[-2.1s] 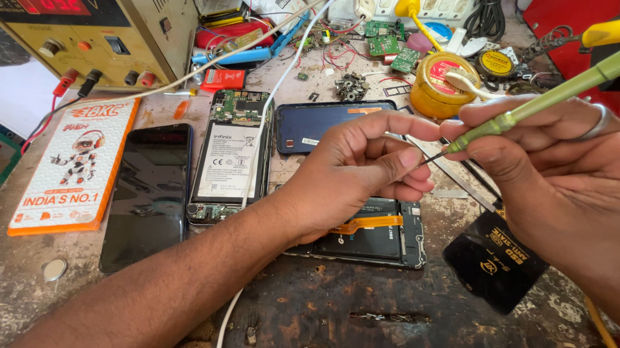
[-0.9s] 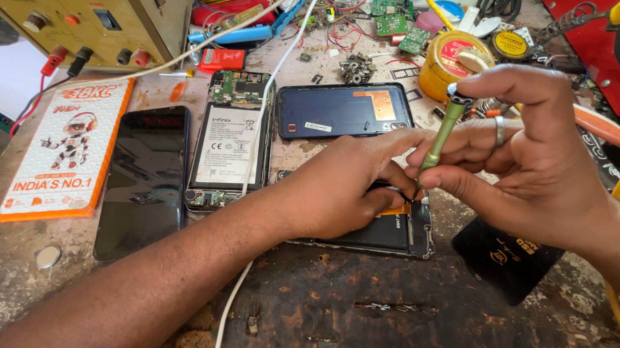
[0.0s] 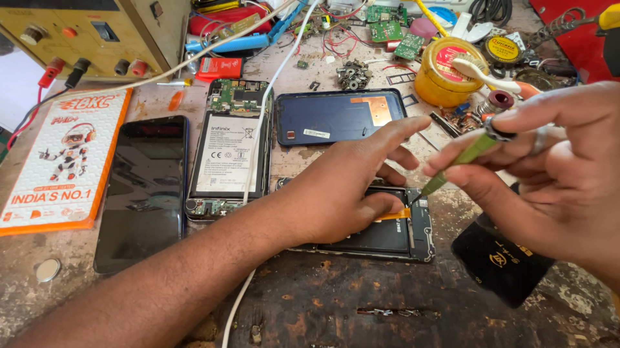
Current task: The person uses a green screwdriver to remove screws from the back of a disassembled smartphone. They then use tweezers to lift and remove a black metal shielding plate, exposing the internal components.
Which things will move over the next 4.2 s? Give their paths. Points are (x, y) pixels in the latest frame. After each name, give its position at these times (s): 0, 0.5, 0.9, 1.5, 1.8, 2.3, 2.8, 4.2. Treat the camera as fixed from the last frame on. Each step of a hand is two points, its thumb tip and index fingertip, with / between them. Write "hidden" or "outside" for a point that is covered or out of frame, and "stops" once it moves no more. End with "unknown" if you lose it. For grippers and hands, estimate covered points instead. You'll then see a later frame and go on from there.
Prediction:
green precision screwdriver: (463, 159) (467, 168) (453, 154) (455, 160) (455, 161) (579, 98) (547, 136) (518, 97)
left hand: (401, 209)/(426, 113) (396, 196)/(407, 116) (400, 163)/(395, 154) (401, 139)/(389, 137) (403, 143)/(404, 135) (427, 178)/(444, 119) (440, 192)/(451, 102) (425, 243)/(427, 229)
right hand: (463, 168)/(504, 114) (454, 184)/(497, 126) (457, 177)/(504, 119) (452, 184)/(498, 114) (444, 190)/(492, 128) (504, 150)/(503, 126) (479, 179)/(506, 131) (472, 145)/(476, 132)

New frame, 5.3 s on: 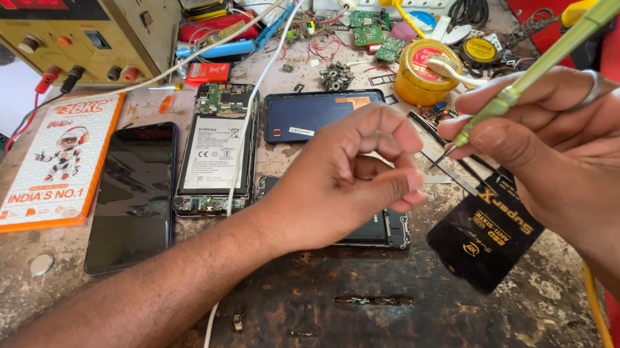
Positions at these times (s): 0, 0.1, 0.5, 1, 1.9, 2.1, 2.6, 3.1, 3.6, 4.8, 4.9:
green precision screwdriver: (526, 81) (513, 81) (515, 70) (537, 102) (549, 126) (544, 125) (421, 163) (410, 189) (412, 211) (437, 201) (440, 209)
left hand: (412, 181)/(412, 152) (404, 170)/(407, 145) (394, 153)/(388, 117) (405, 188)/(407, 141) (400, 168)/(419, 163) (404, 173)/(419, 161) (389, 242)/(412, 183) (371, 250)/(405, 180) (373, 251)/(411, 176) (374, 160)/(377, 160) (376, 160)/(377, 160)
right hand: (483, 119)/(476, 103) (474, 121)/(470, 106) (465, 119)/(466, 118) (470, 148)/(470, 121) (474, 167)/(514, 138) (471, 170)/(478, 133) (419, 204)/(444, 110) (415, 223)/(427, 142) (417, 245)/(422, 169) (425, 219)/(473, 166) (428, 221)/(485, 172)

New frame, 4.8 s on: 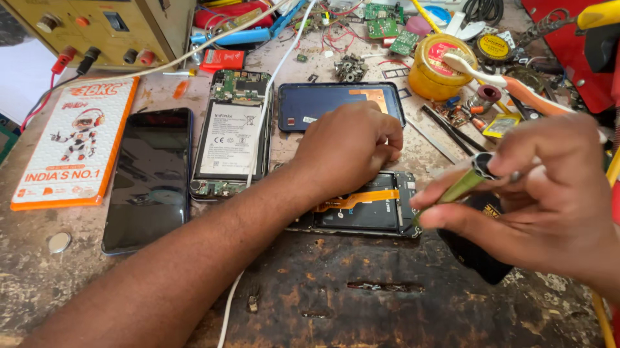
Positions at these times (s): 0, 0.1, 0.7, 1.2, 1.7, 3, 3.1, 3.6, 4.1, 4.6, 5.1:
green precision screwdriver: (453, 191) (455, 199) (450, 198) (435, 205) (588, 40) (579, 69) (558, 70) (435, 141) (434, 152) (433, 159) (449, 167)
left hand: (387, 152)/(390, 152) (390, 151)/(391, 152) (394, 133)/(392, 128) (412, 136)/(405, 130) (432, 123)/(453, 110) (433, 128)/(448, 112) (441, 136)/(456, 109) (382, 199)/(432, 143) (378, 203)/(433, 150) (391, 194)/(426, 158) (397, 195)/(425, 144)
right hand: (439, 209)/(492, 157) (442, 212)/(503, 163) (438, 217)/(487, 166) (426, 226)/(458, 175) (537, 69)/(537, 53) (512, 102)/(518, 86) (500, 106)/(505, 94) (432, 172)/(472, 97) (430, 183)/(472, 116) (430, 187)/(470, 122) (433, 185)/(496, 132)

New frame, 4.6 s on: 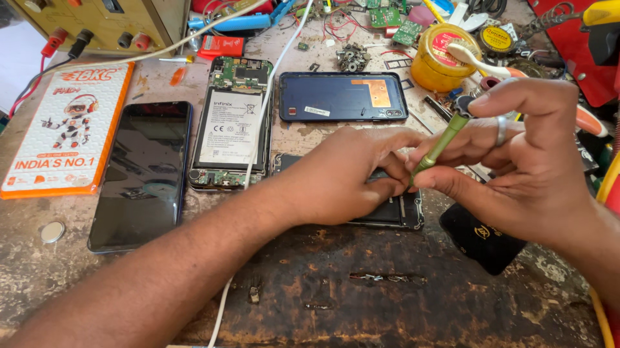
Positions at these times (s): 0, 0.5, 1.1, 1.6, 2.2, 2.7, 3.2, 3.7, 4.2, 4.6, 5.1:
green precision screwdriver: (439, 147) (455, 156) (438, 154) (443, 156) (434, 153) (436, 156) (434, 152) (432, 148) (432, 144) (430, 141) (441, 131)
left hand: (394, 184)/(430, 147) (401, 185)/(429, 133) (392, 178)/(418, 137) (390, 194)/(412, 129) (415, 203)/(421, 143) (417, 201)/(424, 131) (403, 244)/(414, 134) (394, 246)/(411, 119) (397, 245)/(413, 120) (395, 245)/(413, 119) (384, 249)/(409, 107)
right hand: (435, 177)/(478, 109) (437, 175)/(504, 120) (433, 182)/(472, 123) (435, 182)/(481, 123) (429, 184)/(464, 126) (422, 182)/(465, 125) (424, 187)/(462, 123) (428, 183)/(463, 118) (428, 178)/(462, 109) (428, 176)/(459, 108) (433, 167)/(480, 89)

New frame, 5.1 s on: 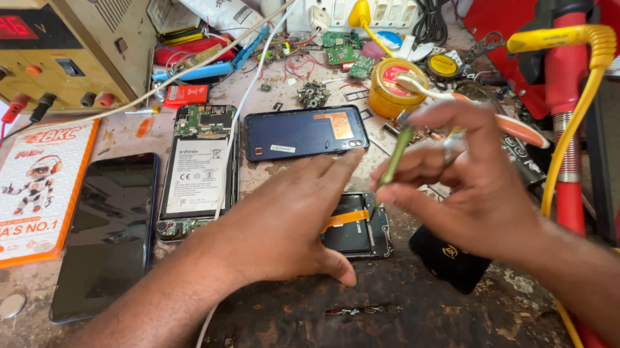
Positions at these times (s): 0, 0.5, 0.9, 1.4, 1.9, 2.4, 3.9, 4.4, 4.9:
green precision screwdriver: (392, 164) (394, 157) (446, 111) (429, 138) (416, 141) (420, 125) (367, 138) stops
opened black smartphone with orange flex cable: (318, 227) (343, 206) (371, 94) (313, 225) (323, 223) (327, 229) stops
left hand: (356, 283)/(362, 143) (357, 261)/(374, 166) (312, 71)/(299, 72) (332, 183)/(339, 173) (346, 196)/(340, 182) (345, 195)/(339, 184) (340, 274)/(335, 190) stops
right hand: (391, 197)/(418, 125) (392, 173)/(377, 169) (433, 113)/(430, 118) (423, 132)/(410, 127) (416, 141)/(405, 126) (417, 137)/(462, 81) (359, 159)/(396, 101) (361, 164)/(398, 106) (366, 157)/(391, 104)

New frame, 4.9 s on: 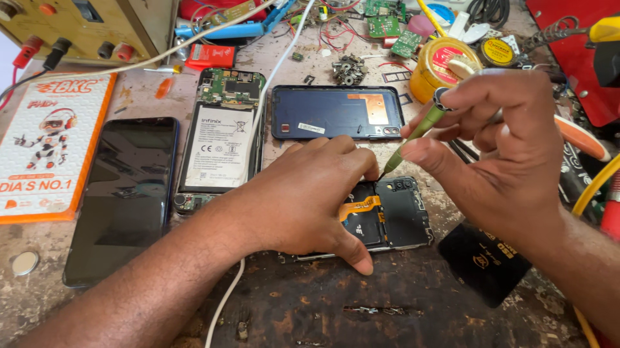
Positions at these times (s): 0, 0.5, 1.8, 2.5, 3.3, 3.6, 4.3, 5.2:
green precision screwdriver: (416, 134) (410, 140) (412, 136) (411, 136) (464, 108) (455, 115) (445, 118) (424, 157)
left hand: (365, 273)/(372, 180) (367, 265)/(370, 178) (381, 188)/(371, 184) (358, 179)/(373, 178) (374, 185)/(369, 166) (380, 184)/(368, 168) (361, 177)/(371, 175) (367, 222)/(380, 204)
right hand: (410, 151)/(457, 94) (397, 170)/(450, 101) (403, 160)/(452, 97) (394, 164)/(448, 98) (448, 134)/(491, 83) (442, 142)/(508, 72) (435, 144)/(494, 73) (416, 182)/(470, 116)

